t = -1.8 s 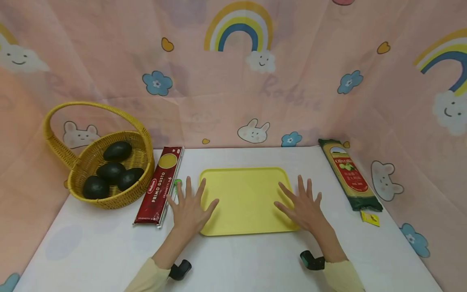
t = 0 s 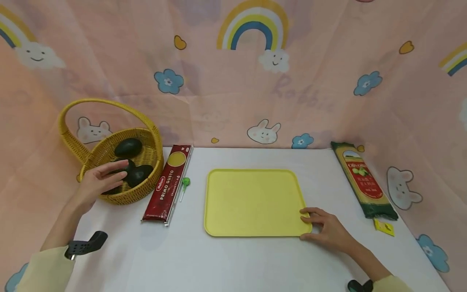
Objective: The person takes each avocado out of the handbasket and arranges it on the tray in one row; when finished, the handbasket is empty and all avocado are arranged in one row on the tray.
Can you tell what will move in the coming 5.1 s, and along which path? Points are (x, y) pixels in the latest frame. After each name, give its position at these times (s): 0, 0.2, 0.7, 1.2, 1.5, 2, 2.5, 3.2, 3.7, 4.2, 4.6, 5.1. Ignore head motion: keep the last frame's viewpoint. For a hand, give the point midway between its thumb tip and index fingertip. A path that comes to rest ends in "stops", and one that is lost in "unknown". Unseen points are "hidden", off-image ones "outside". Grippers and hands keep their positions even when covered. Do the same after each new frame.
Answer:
dark green avocado: (140, 175) (140, 175) (140, 175) (141, 174) (141, 174) (140, 174) (141, 173) (136, 171) (135, 168) (144, 165) (160, 165) (184, 166)
left hand: (137, 169) (139, 166) (149, 170) (151, 172) (152, 172) (154, 171) (154, 171) (144, 164) (140, 162) (147, 161) (164, 161) (188, 161)

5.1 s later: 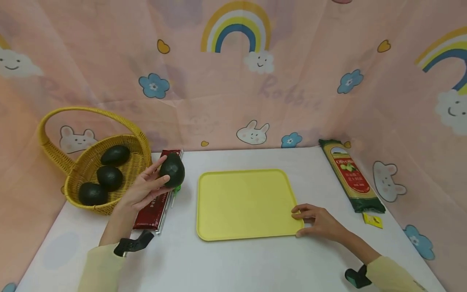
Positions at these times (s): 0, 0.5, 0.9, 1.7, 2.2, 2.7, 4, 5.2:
dark green avocado: (172, 170) (200, 172) (215, 173) (239, 175) (254, 176) (263, 176) (269, 175) (281, 174)
left hand: (177, 166) (205, 168) (219, 169) (245, 171) (263, 171) (273, 171) (273, 169) (287, 169)

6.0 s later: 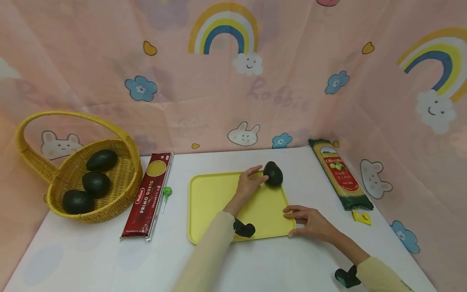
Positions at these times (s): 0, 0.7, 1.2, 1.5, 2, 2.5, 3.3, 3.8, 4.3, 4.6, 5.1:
dark green avocado: (96, 184) (96, 184) (96, 184) (96, 184) (96, 184) (96, 184) (96, 184) (98, 184) (111, 181) (120, 179) (122, 178)
left hand: (271, 171) (265, 185) (250, 188) (235, 187) (193, 186) (145, 183) (103, 170) (108, 176) (116, 174) (123, 173) (128, 169)

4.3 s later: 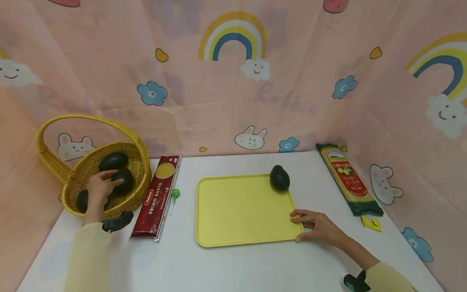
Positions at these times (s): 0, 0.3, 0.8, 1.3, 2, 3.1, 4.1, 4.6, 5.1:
dark green avocado: (122, 182) (130, 180) (132, 179) (130, 180) (128, 181) (122, 185) (179, 187) (204, 184) (216, 179)
left hand: (126, 175) (133, 174) (138, 171) (136, 172) (135, 172) (126, 176) (185, 181) (209, 179) (224, 174)

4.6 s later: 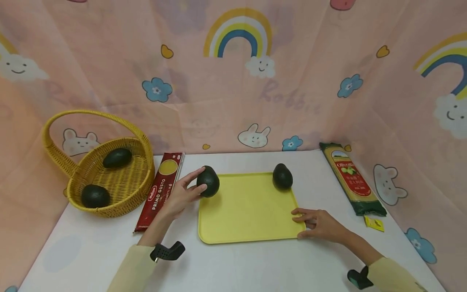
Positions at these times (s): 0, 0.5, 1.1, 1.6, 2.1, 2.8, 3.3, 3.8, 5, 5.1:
dark green avocado: (208, 182) (220, 177) (235, 178) (248, 179) (259, 179) (260, 177) stops
left hand: (213, 177) (227, 172) (243, 173) (256, 174) (267, 175) (265, 174) (268, 173) (263, 173) (195, 174) (184, 175)

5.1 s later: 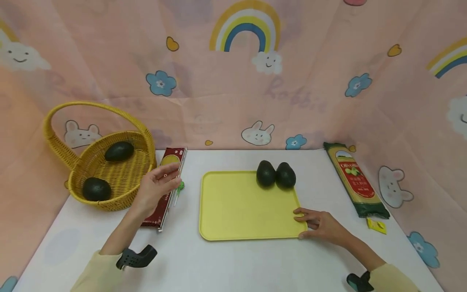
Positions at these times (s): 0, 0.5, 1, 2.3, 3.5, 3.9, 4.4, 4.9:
dark green avocado: (96, 189) (96, 189) (96, 189) (105, 180) (108, 172) (109, 171) (112, 171) (136, 179)
left hand: (186, 171) (124, 179) (105, 176) (117, 173) (124, 163) (119, 164) (120, 165) (142, 178)

